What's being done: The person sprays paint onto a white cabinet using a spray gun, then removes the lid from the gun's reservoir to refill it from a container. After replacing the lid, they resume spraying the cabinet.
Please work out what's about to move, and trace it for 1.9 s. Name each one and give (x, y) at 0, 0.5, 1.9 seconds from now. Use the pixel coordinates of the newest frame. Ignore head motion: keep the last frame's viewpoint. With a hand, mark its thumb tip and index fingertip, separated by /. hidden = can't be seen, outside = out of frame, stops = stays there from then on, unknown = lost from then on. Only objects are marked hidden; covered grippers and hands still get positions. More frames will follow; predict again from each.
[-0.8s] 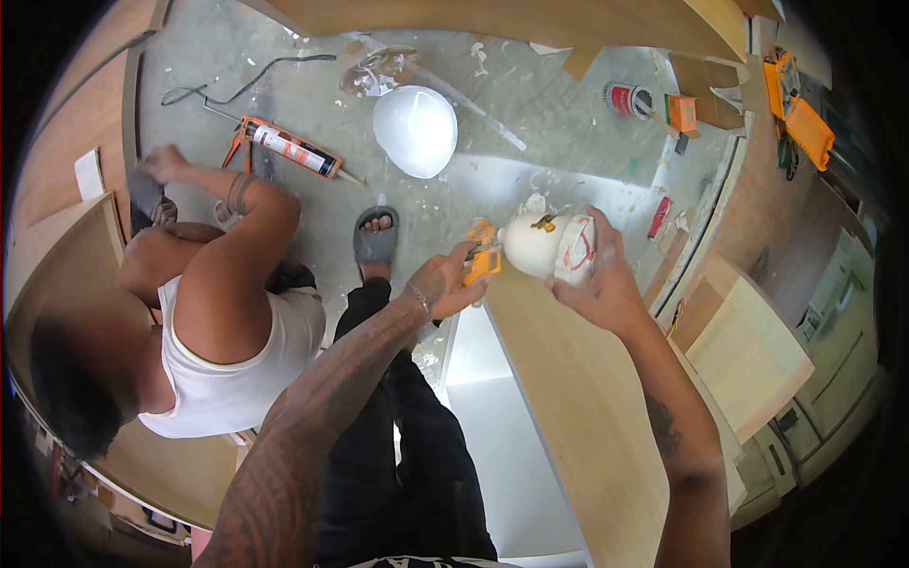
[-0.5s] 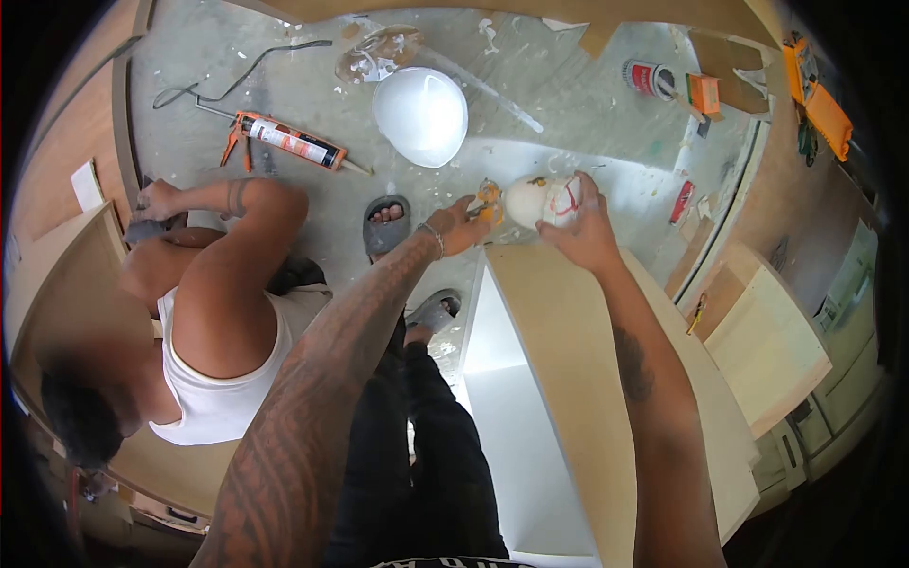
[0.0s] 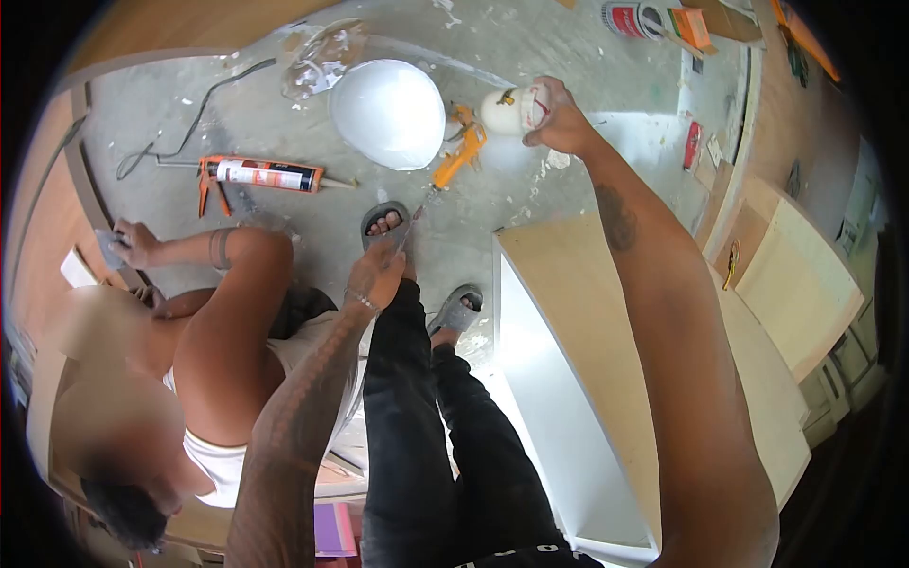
orange spray gun with white reservoir: (494, 115) (501, 108) (650, 442)
thin gray air hose: (405, 234) (396, 256) (494, 500)
left hand: (401, 252)/(391, 236) (411, 301)/(405, 291) (417, 540)/(413, 538)
right hand: (529, 135)/(539, 77) (525, 122)/(543, 76) (453, 525)/(456, 503)

